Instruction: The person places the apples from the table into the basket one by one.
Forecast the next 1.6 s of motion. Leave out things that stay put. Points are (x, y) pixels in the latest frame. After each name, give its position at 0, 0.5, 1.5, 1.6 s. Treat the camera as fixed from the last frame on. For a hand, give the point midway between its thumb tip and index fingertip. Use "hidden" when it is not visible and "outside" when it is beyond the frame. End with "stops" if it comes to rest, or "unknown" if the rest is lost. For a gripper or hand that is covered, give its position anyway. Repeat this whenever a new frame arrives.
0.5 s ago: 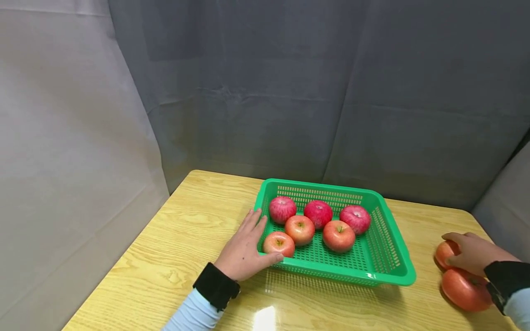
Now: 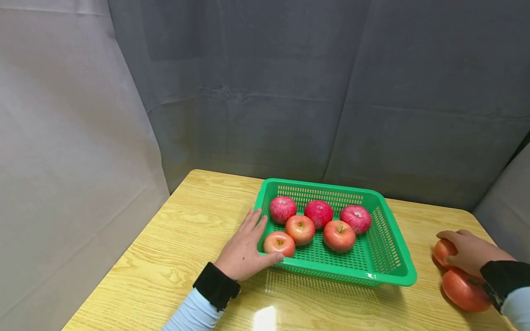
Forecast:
red-yellow apple: (449, 253) (435, 228) (347, 235) (340, 238)
right hand: (445, 247) (431, 224) (346, 236) (342, 238)

